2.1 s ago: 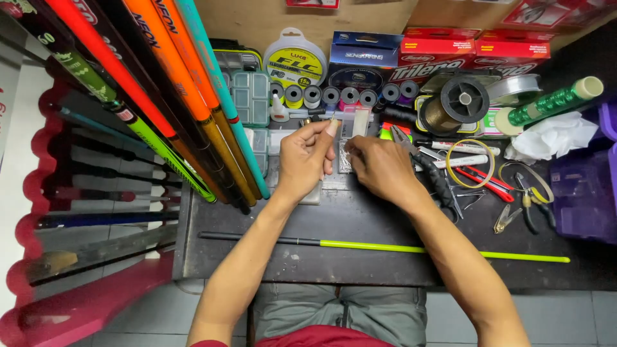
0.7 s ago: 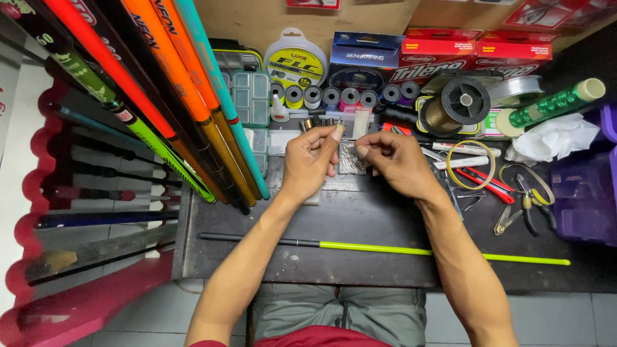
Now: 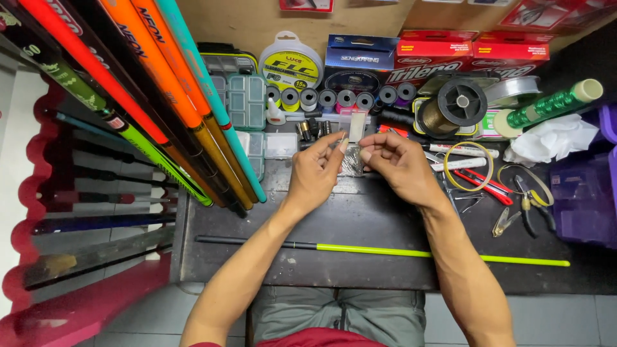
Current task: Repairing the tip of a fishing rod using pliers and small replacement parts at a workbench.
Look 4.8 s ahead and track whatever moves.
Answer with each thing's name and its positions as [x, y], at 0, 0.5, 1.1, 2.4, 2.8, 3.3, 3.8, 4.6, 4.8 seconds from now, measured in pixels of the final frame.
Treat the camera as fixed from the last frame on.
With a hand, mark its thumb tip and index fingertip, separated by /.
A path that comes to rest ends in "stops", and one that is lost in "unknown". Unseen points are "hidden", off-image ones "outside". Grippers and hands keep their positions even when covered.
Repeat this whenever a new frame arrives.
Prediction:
black-handled combination pliers: [399, 139] [399, 139] [399, 139] [399, 139] [399, 139] [399, 139] [399, 139] [399, 139] [408, 160]
left hand: [342, 148]/[345, 135] [353, 156]/[361, 141] [358, 157]/[364, 148] [353, 159]/[360, 146] [350, 158]/[356, 143] [365, 172]/[376, 160] [355, 164]/[370, 154] [351, 157]/[357, 142] [354, 163]/[358, 150]
right hand: [363, 156]/[363, 143] [374, 145]/[372, 140] [373, 150]/[377, 141] [385, 147]/[390, 149] [386, 148]/[386, 143] [376, 160]/[370, 146] [374, 156]/[366, 155] [404, 139]/[399, 140] [393, 167]/[406, 151]

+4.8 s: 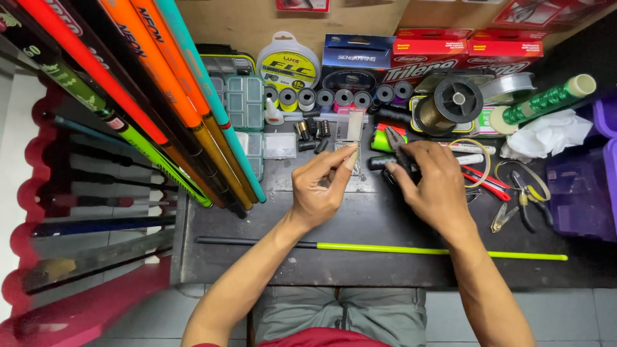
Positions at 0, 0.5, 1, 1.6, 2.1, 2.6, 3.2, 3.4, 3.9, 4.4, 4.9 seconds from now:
black-handled combination pliers: [405, 157] [406, 147] [425, 196] [425, 209] [425, 210] [426, 204] [419, 217] [420, 210] [423, 207] stops
left hand: [352, 160]/[356, 147] [355, 168]/[358, 153] [360, 184]/[363, 173] [368, 194]/[374, 187] [366, 194]/[377, 188] [366, 185]/[379, 186] [366, 189]/[372, 192] [366, 189]/[372, 192] [366, 189]/[371, 189] stops
right hand: [391, 165]/[402, 148] [405, 159]/[415, 135] [411, 206]/[438, 209] [411, 221]/[441, 226] [412, 221]/[430, 209] [426, 208]/[469, 229] [405, 231]/[426, 238] [414, 219]/[447, 227] [417, 210]/[450, 221] [424, 204]/[457, 226] [411, 215]/[449, 226]

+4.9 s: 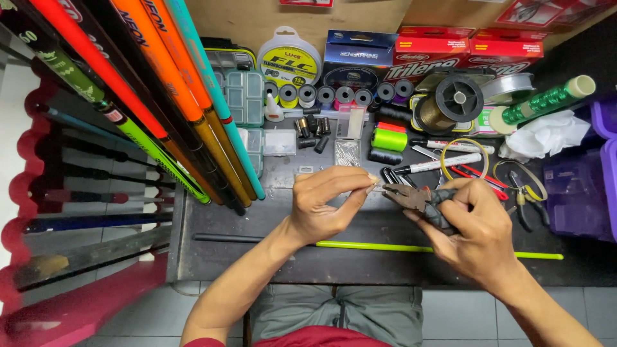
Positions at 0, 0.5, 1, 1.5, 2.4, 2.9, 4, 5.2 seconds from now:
black-handled combination pliers: [426, 202] [420, 215] [421, 215] [422, 212] [422, 213] [399, 222] [387, 234] [394, 150]
thin metal wire: [374, 190] hidden hidden hidden [368, 201] stops
small translucent plastic case: [302, 176] [302, 176] [302, 176] [302, 176] [308, 190] [310, 194] hidden hidden
left hand: [368, 184]/[372, 182] [370, 186]/[376, 189] [370, 185]/[376, 188] [377, 185]/[383, 186] [354, 176]/[336, 168] [326, 195]/[316, 170] [359, 199]/[351, 190] [365, 135]/[362, 119]
right hand: [412, 212]/[451, 224] [405, 225]/[428, 231] [405, 220]/[438, 232] [434, 215]/[419, 217] [432, 214]/[427, 228] [403, 223]/[400, 231] [370, 232]/[378, 232] [379, 160]/[412, 173]

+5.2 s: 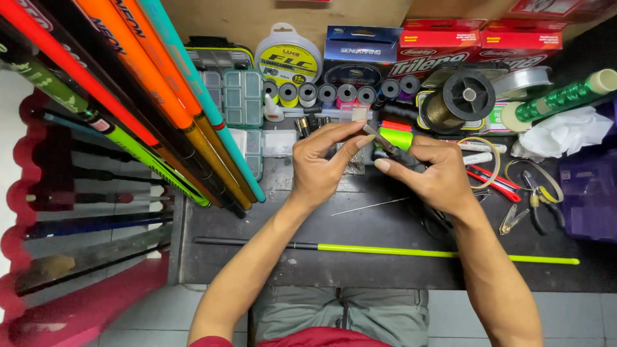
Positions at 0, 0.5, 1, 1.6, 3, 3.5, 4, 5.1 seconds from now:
black-handled combination pliers: [397, 154] [389, 170] [390, 169] [390, 165] [387, 175] [418, 156] [416, 153] [409, 152]
left hand: [366, 139]/[362, 123] [360, 145]/[360, 137] [352, 150]/[351, 146] [350, 146]/[351, 141] [347, 155]/[347, 149] [332, 154]/[336, 156] [323, 165]/[323, 170] [379, 213]/[374, 208]
right hand: [382, 165]/[417, 178] [376, 181]/[399, 200] [379, 172]/[403, 184] [384, 168]/[408, 180] [382, 179]/[398, 189] [403, 160]/[422, 173] [401, 159]/[422, 173] [403, 162]/[417, 159]

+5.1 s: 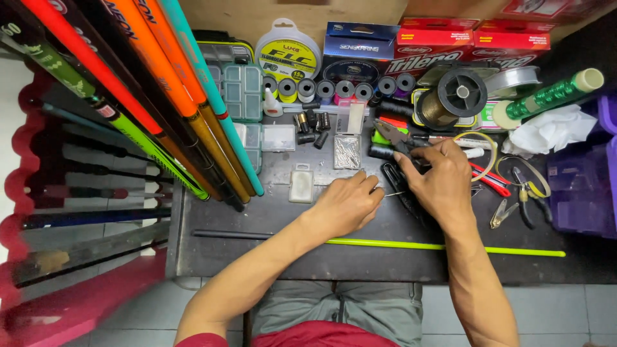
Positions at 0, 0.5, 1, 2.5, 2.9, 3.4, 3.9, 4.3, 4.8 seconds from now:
black-handled combination pliers: [406, 147] [405, 148] [406, 146] [403, 146] [403, 145] [403, 156] [399, 164] [399, 165] [411, 151]
thin metal wire: [391, 195] [391, 195] [391, 195] [391, 195] [391, 195] [391, 195] [389, 198] [384, 199] [385, 170]
left hand: [377, 206]/[371, 201] outside/[295, 346] unknown
right hand: [400, 157]/[414, 154] [400, 155]/[414, 156] [397, 154]/[413, 157] [398, 155]/[413, 158] [398, 156]/[413, 157] [394, 162]/[414, 161] [389, 171]/[409, 162] [387, 175]/[406, 159] [395, 156]/[415, 144]

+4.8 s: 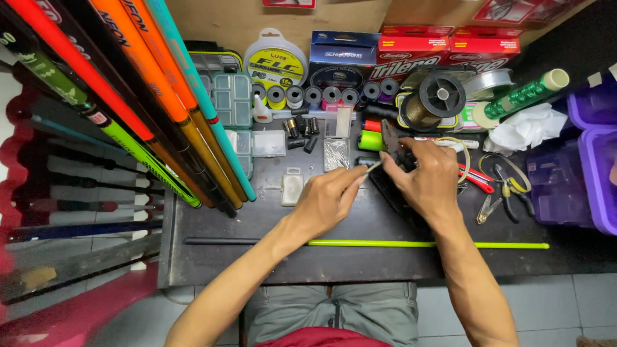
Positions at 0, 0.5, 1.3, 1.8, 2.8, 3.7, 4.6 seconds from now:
thin metal wire: [372, 168] [324, 117] [321, 126] [321, 125] [323, 129] [324, 132] [337, 151]
left hand: [360, 178]/[370, 170] [323, 128]/[328, 120] [318, 140]/[322, 128] [316, 138]/[322, 127] [320, 142]/[325, 131] [325, 144]/[329, 134] [343, 160]/[341, 155]
right hand: [382, 156]/[400, 143] [380, 154]/[396, 140] [340, 162]/[337, 151] [340, 157]/[336, 149] [351, 148]/[343, 139] [353, 147]/[348, 137] [347, 150]/[345, 137]

